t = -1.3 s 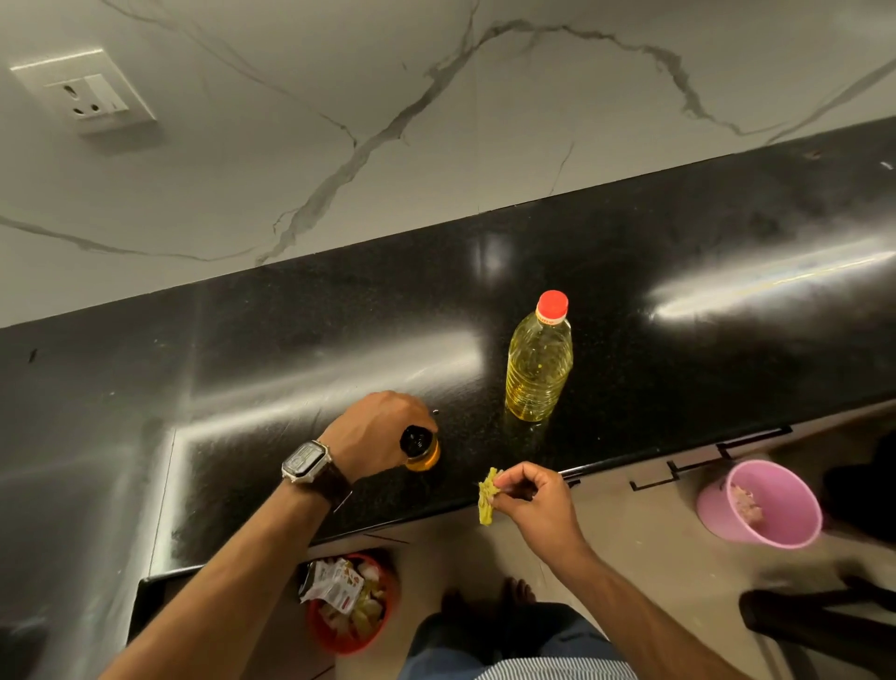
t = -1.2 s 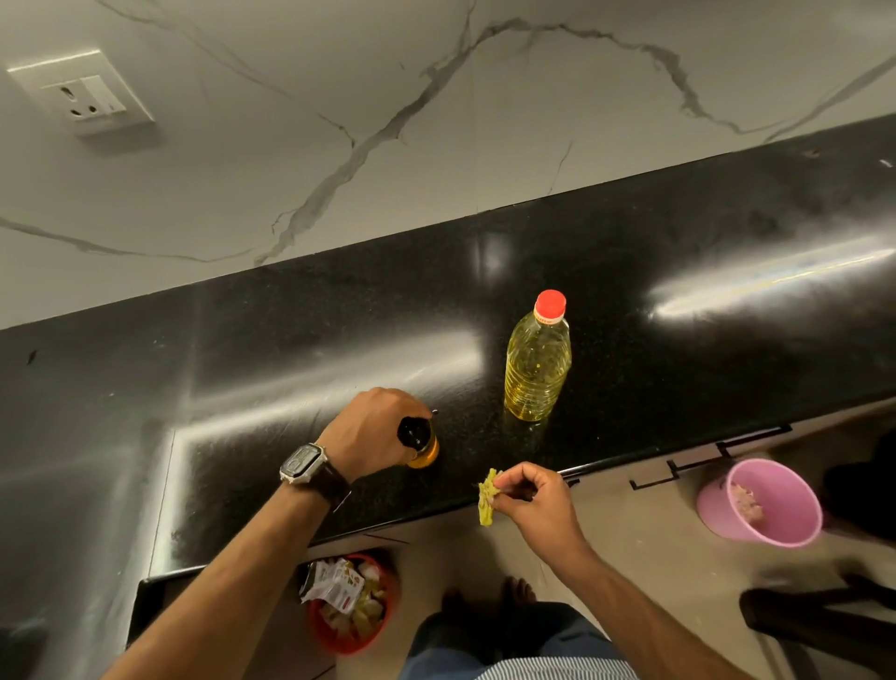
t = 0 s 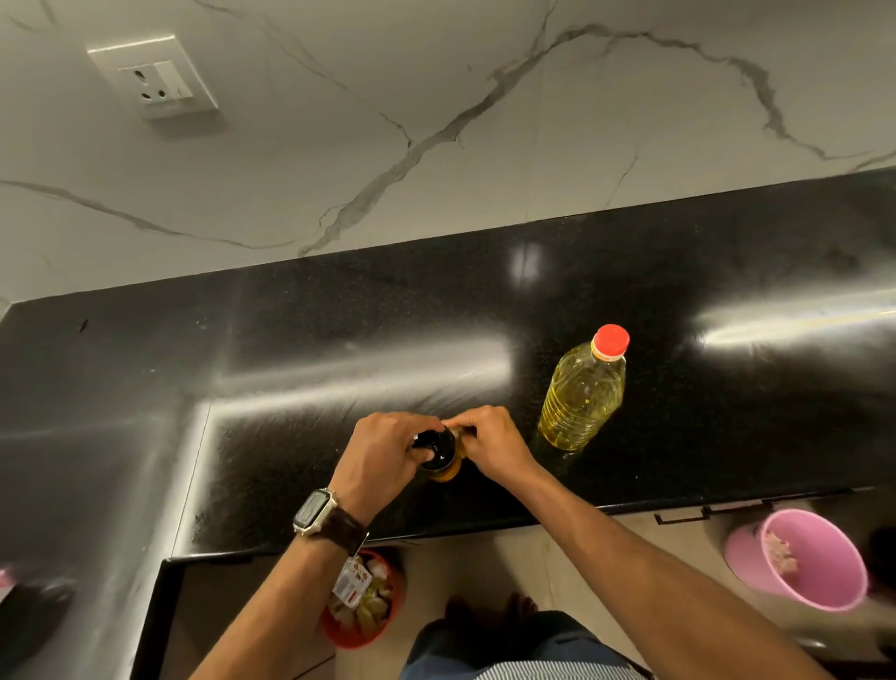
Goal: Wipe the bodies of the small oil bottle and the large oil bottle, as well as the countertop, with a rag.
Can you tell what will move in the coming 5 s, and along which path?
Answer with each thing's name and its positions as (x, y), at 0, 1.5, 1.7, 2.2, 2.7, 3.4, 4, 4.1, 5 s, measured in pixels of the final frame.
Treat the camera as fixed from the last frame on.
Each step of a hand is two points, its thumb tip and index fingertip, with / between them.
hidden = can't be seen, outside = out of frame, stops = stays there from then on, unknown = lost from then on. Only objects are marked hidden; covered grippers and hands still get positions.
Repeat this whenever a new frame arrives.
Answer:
small yellow rag: (459, 444) (454, 461) (453, 419) (447, 424) (458, 473) (458, 436) (459, 476) (454, 501) (617, 334)
left hand: (427, 453)/(443, 423) (429, 447)/(444, 424) (430, 450)/(444, 423) (430, 449)/(441, 418) (428, 446)/(439, 417) (431, 450)/(443, 420) (430, 448)/(440, 417) (428, 451)/(438, 421) (653, 392)/(613, 336)
right hand: (457, 434)/(437, 430) (453, 460)/(457, 446) (461, 433)/(452, 415) (461, 432)/(433, 415) (461, 487)/(457, 483) (463, 445)/(451, 423) (451, 492)/(445, 481) (451, 514)/(443, 499) (637, 367)/(618, 337)

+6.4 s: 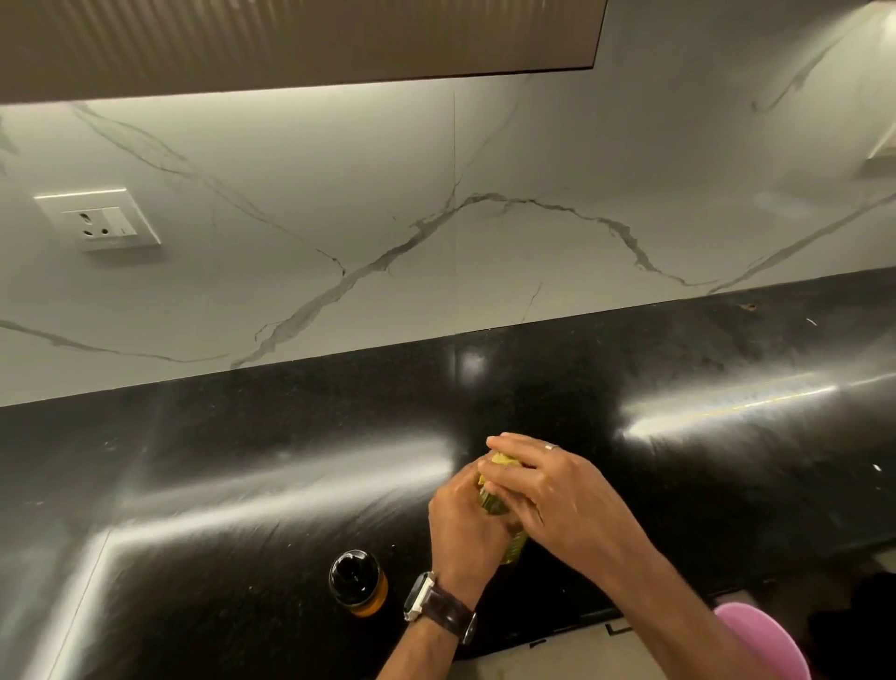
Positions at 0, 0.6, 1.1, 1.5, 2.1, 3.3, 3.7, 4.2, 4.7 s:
small yellow rag: (500, 468) (543, 489) (540, 505) (529, 539) (528, 534) (526, 526) (532, 497) (525, 550) (517, 540)
left hand: (529, 492)/(514, 466) (545, 497)/(519, 453) (541, 504)/(513, 463) (541, 506)/(512, 464) (532, 509)/(507, 465) (540, 503)/(506, 463) (537, 503)/(502, 459) (535, 504)/(504, 463) (529, 500)/(498, 458)
right hand: (497, 488)/(480, 459) (542, 468)/(536, 449) (542, 498)/(540, 479) (537, 530)/(530, 513) (531, 535)/(524, 522) (526, 528)/(521, 515) (524, 483)/(512, 472) (525, 545)/(519, 534) (524, 544)/(524, 532)

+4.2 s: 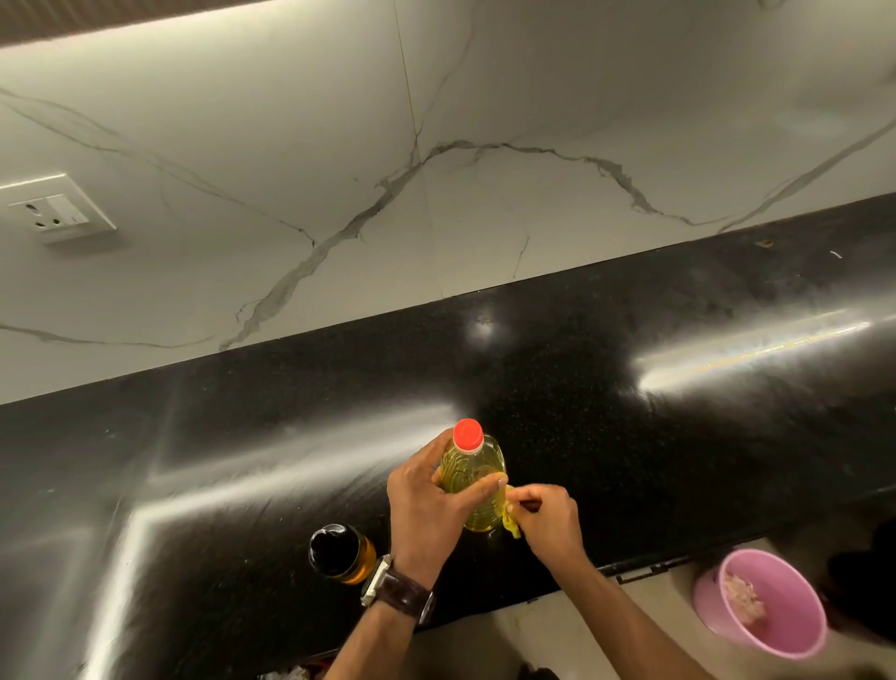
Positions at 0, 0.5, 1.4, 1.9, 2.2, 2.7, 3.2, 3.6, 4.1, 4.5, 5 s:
small yellow rag: (510, 516) (493, 509) (505, 525) (525, 522) (532, 481) (481, 417) (480, 417) (500, 459) (487, 481) (479, 449) (489, 508)
large oil bottle with red cap: (475, 475) (470, 470) (468, 472) (473, 466) (474, 461) (468, 463) (467, 462) (468, 463) (466, 461) (462, 456) (465, 453)
left hand: (503, 474)/(473, 433) (497, 471)/(466, 429) (507, 480)/(463, 420) (485, 446)/(481, 406) (496, 443)/(481, 396) (476, 438)/(469, 379) (472, 437)/(465, 385) (471, 438)/(463, 387) (471, 435)/(460, 388) (464, 428)/(456, 383) (465, 427)/(456, 382)
right hand: (509, 511)/(503, 500) (501, 512)/(500, 501) (519, 536)/(515, 522) (534, 532)/(533, 506) (538, 483)/(538, 464) (489, 429)/(486, 411) (493, 435)/(487, 420) (496, 500)/(497, 492) (461, 475)/(467, 460) (456, 476)/(452, 466) (484, 508)/(489, 499)

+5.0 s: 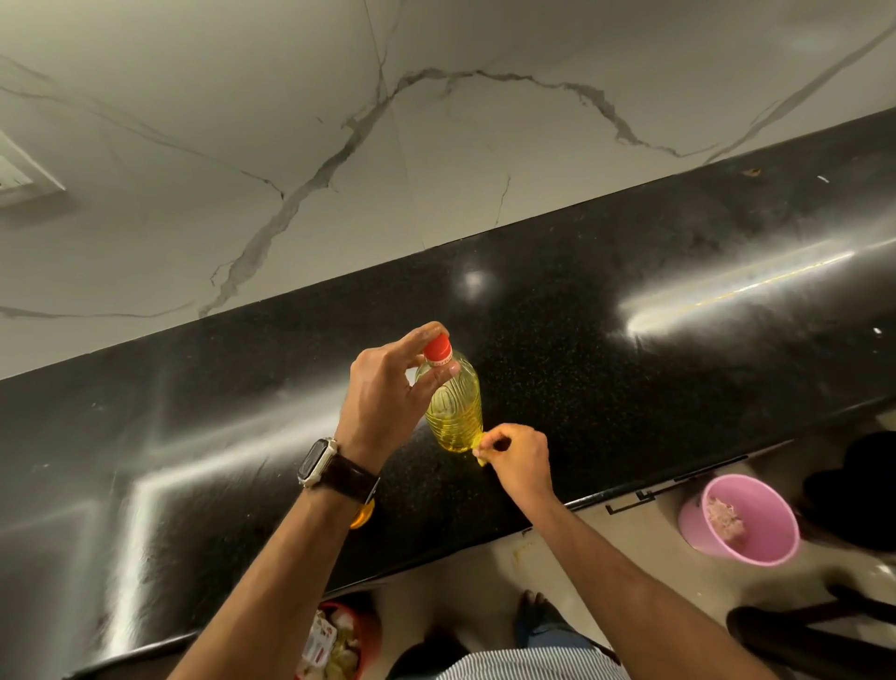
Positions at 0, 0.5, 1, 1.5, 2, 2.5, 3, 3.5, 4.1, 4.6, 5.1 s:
small yellow rag: (480, 449) (481, 444) (481, 440) (485, 460) (522, 483) (546, 467) (523, 424) (504, 407) (456, 465) (458, 483) (505, 439)
large oil bottle with red cap: (452, 397) (451, 400) (450, 397) (448, 396) (437, 357) (416, 342) stops
left hand: (450, 369)/(438, 325) (454, 373)/(440, 327) (454, 371)/(441, 326) (476, 396)/(425, 320) (469, 367)/(421, 325) (449, 355)/(394, 316) (496, 530)/(445, 483) (479, 541)/(439, 493) (485, 550)/(439, 498) (482, 554)/(438, 500) (476, 563)/(438, 502)
right hand: (476, 449)/(480, 441) (456, 355)/(434, 350) (486, 453)/(479, 438) (489, 467)/(490, 461) (529, 493)/(529, 487) (555, 476)/(550, 458) (517, 455)/(509, 443) (506, 418)/(503, 413) (461, 487)/(453, 489) (480, 473)/(475, 470) (513, 449)/(512, 448)

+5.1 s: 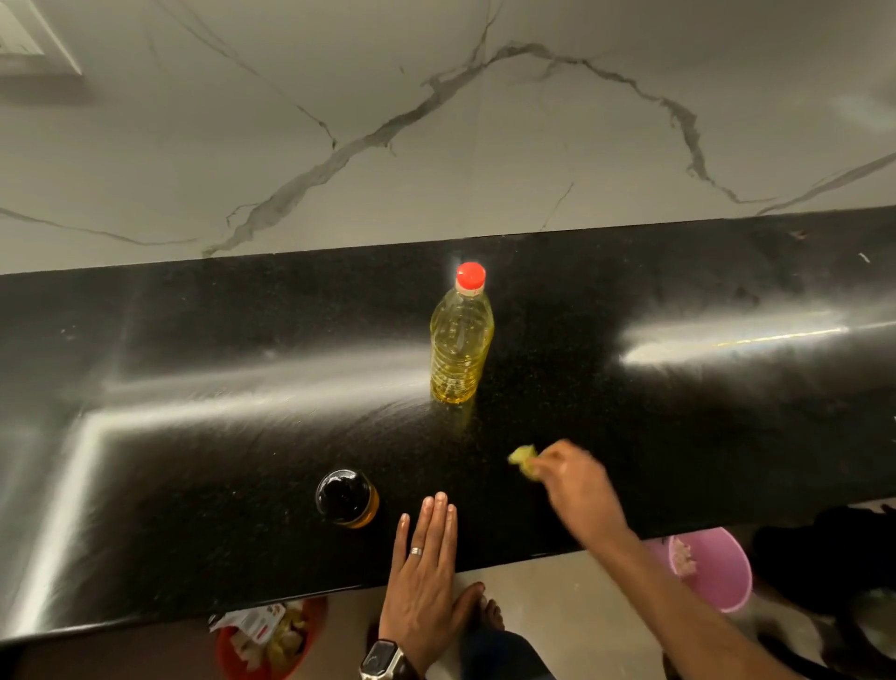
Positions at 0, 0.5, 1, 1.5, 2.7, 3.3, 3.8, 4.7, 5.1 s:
small yellow rag: (525, 458) (438, 510) (502, 493) (492, 523) (583, 456) (581, 458) (496, 515) (445, 536) (445, 537)
small oil bottle with black cap: (347, 499) (347, 499) (347, 499) (347, 499) (347, 499) (347, 499) (347, 499) (324, 470) (295, 412)
large oil bottle with red cap: (461, 336) (461, 336) (461, 336) (461, 336) (459, 328) (500, 420) stops
left hand: (475, 584)/(444, 512) (456, 620)/(428, 544) (452, 616)/(423, 544) (452, 590)/(425, 537) (499, 356)/(433, 328) (534, 450)/(478, 402) (498, 536)/(449, 488) (362, 471)/(333, 450) (331, 421)/(300, 398)
right hand: (533, 471)/(530, 469) (461, 502)/(438, 488) (526, 527)/(512, 506) (529, 514)/(516, 502) (594, 476)/(590, 464) (596, 476)/(592, 467) (512, 546)/(497, 522) (458, 571)/(447, 550) (459, 586)/(449, 557)

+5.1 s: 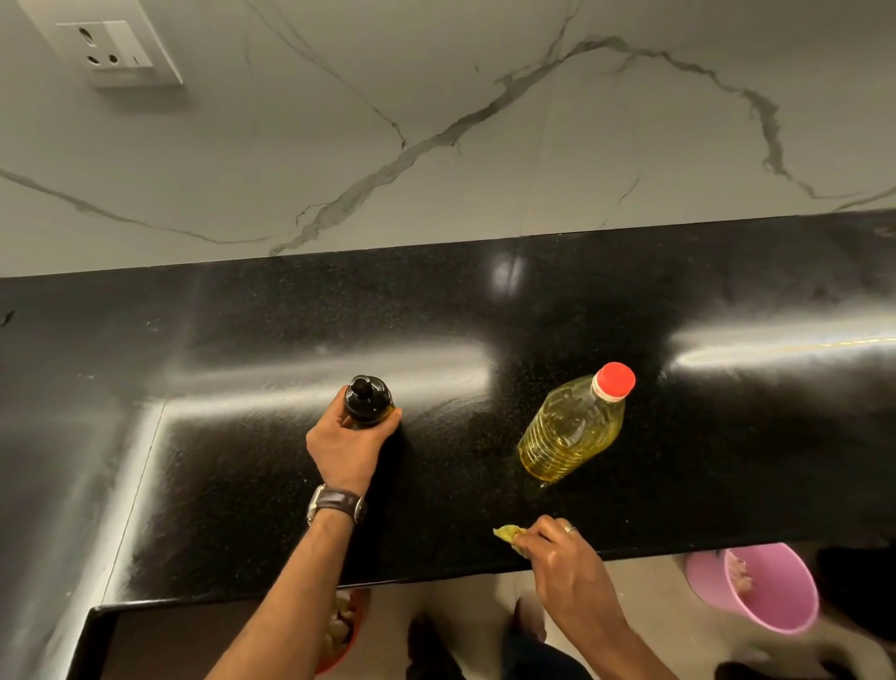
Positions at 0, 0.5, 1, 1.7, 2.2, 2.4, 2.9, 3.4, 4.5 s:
small yellow rag: (510, 536) (374, 505) (372, 538) (416, 413) (408, 463) (333, 505) (389, 522) (402, 438) (368, 523)
left hand: (401, 414)/(372, 391) (372, 553)/(329, 512) (370, 575)/(341, 530) (373, 572)/(343, 531) (376, 575)/(341, 532) (376, 577)/(325, 534) (371, 571)/(307, 538) (374, 566)/(318, 537) (375, 570)/(315, 536)
right hand: (524, 585)/(515, 555) (392, 526)/(382, 527) (411, 539)/(397, 534) (427, 427)/(420, 426) (414, 486)/(400, 480) (347, 521)/(334, 511) (405, 537)/(393, 533) (427, 458)/(414, 457) (381, 559)/(364, 546)

